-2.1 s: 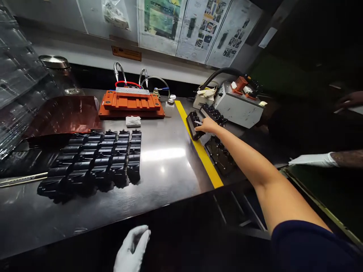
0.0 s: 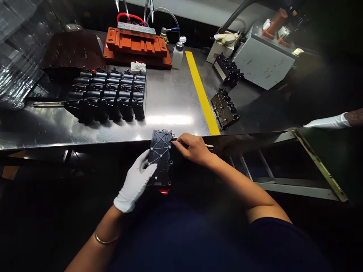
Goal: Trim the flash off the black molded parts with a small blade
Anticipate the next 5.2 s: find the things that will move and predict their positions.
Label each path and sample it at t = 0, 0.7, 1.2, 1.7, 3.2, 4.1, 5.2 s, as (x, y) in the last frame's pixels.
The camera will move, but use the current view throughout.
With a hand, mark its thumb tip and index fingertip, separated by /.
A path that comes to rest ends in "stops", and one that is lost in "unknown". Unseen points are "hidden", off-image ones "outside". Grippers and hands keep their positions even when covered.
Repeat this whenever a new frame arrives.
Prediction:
black ribbed molded plastic housing: (161, 158) (160, 157) (161, 157) (161, 157) (160, 157) (145, 173) (120, 165)
small thin-handled trimming blade: (193, 143) (195, 142) (195, 145) (194, 146) (194, 150) (187, 172) (176, 168)
left hand: (157, 162)/(150, 149) (158, 161)/(150, 150) (158, 162)/(150, 152) (157, 162)/(149, 151) (158, 162)/(151, 151) (129, 173)/(134, 167) (132, 162)/(129, 159)
right hand: (174, 142)/(176, 145) (174, 144)/(178, 148) (175, 145)/(179, 149) (175, 145)/(178, 148) (176, 147)/(180, 151) (170, 153)/(174, 160) (162, 159)/(162, 165)

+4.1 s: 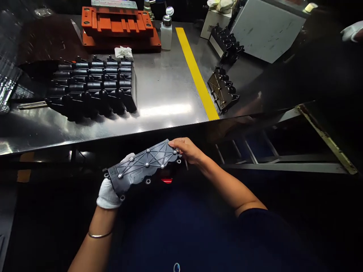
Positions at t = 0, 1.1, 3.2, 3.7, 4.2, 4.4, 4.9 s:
black ribbed molded plastic housing: (143, 165) (116, 160) hidden hidden (120, 161) (121, 158) (99, 172)
small thin-handled trimming blade: (185, 160) (174, 158) (148, 175) (154, 166) (172, 156) (166, 162) (155, 161)
left hand: (127, 167)/(132, 160) (128, 156)/(124, 153) unknown
right hand: (166, 143)/(172, 150) (159, 150)/(160, 156) (140, 177)/(141, 177) (147, 165)/(149, 167) (152, 168)/(151, 151) (145, 169)/(145, 155) (149, 160)/(151, 163)

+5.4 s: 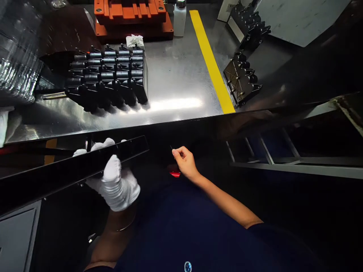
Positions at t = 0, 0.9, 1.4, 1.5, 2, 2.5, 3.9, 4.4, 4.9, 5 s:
black ribbed molded plastic housing: (79, 168) (124, 154) (140, 152) (144, 153) (156, 173) (149, 184) (160, 159) (160, 163) (158, 161) (158, 164)
small thin-handled trimming blade: (176, 152) (176, 142) (179, 162) (178, 159) (180, 131) (195, 138) (198, 147) (195, 152) stops
left hand: (121, 152)/(94, 147) (132, 153)/(129, 144) (140, 147)/(141, 148) (144, 149)/(143, 148) (157, 165)/(163, 159) (153, 177)/(162, 170) (161, 171)/(145, 151) (162, 175)/(151, 155) (158, 169)/(147, 156) (155, 170)/(149, 157)
right hand: (171, 148)/(174, 155) (169, 143)/(168, 146) (165, 170)/(165, 169) (165, 167)/(164, 165) (172, 133)/(172, 135) (180, 152)/(180, 150) (173, 158)/(179, 151) (174, 172)/(189, 160) (183, 153)/(183, 156) (182, 154)/(183, 158)

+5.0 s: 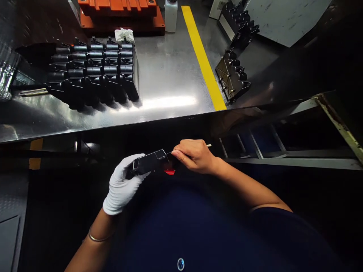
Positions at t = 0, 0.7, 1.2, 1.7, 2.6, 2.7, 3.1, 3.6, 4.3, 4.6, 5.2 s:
black ribbed molded plastic housing: (150, 164) (152, 173) (151, 172) (150, 170) (151, 168) (151, 168) (153, 173) (151, 170) (148, 147) (140, 154) (145, 157)
small thin-handled trimming blade: (188, 150) (187, 157) (180, 152) (179, 151) (181, 149) (181, 151) (179, 156) (181, 153) (180, 143) (165, 145) (170, 142)
left hand: (148, 170)/(140, 157) (144, 179)/(150, 171) (145, 174)/(146, 160) (148, 169)/(150, 161) (150, 165)/(154, 157) (150, 166)/(154, 158) (151, 173)/(152, 163) (150, 167)/(155, 157) (129, 152)/(122, 146) (135, 157)/(135, 147) (138, 157)/(141, 147)
right hand: (174, 152)/(175, 156) (172, 169)/(188, 170) (165, 188)/(171, 164) (161, 183)/(175, 162) (160, 175)/(175, 159) (161, 176)/(177, 161) (167, 187)/(179, 166) (162, 179)/(177, 164) (165, 147)/(169, 151) (163, 149)/(157, 151) (172, 143)/(162, 141)

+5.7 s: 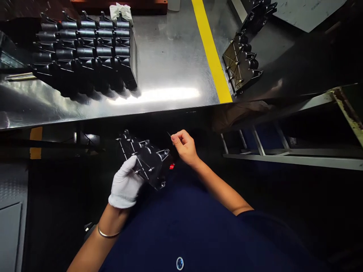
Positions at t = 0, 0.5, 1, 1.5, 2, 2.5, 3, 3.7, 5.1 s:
black ribbed molded plastic housing: (145, 159) (141, 155) (140, 161) (141, 161) (141, 161) (147, 160) (144, 149) (139, 152) (145, 162)
small thin-handled trimming blade: (173, 139) (173, 147) (178, 164) (179, 160) (178, 159) (178, 159) (190, 136) (176, 139) (185, 136)
left hand: (137, 154)/(140, 144) (136, 153)/(139, 146) (136, 165)/(137, 150) (137, 164)/(138, 153) (138, 161)/(138, 157) (140, 154)/(147, 151) unknown
right hand: (171, 135)/(174, 141) (165, 145)/(167, 149) (166, 195)/(172, 175) (165, 189)/(178, 173) (164, 180)/(176, 166) (168, 170)/(178, 165) (175, 147)/(174, 130) (163, 139)/(164, 143) (162, 150)/(170, 148)

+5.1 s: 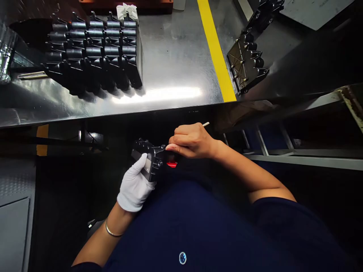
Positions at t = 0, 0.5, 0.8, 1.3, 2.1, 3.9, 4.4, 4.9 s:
black ribbed molded plastic housing: (149, 159) (150, 159) (145, 155) (135, 152) (144, 155) hidden (116, 152) (121, 154)
small thin-handled trimming blade: (189, 134) (195, 150) (170, 137) (170, 146) (177, 150) (172, 155) (172, 155) (180, 148)
left hand: (145, 158)/(147, 148) (144, 157)/(146, 149) (134, 152)/(137, 145) (135, 156)/(131, 147) (140, 157)/(140, 143) unknown
right hand: (166, 148)/(174, 146) (180, 165)/(191, 166) (168, 136)/(167, 145) (163, 147)/(162, 151) (171, 152)/(166, 153) (165, 155)/(163, 162) (165, 155)/(165, 163) (166, 147)/(165, 147)

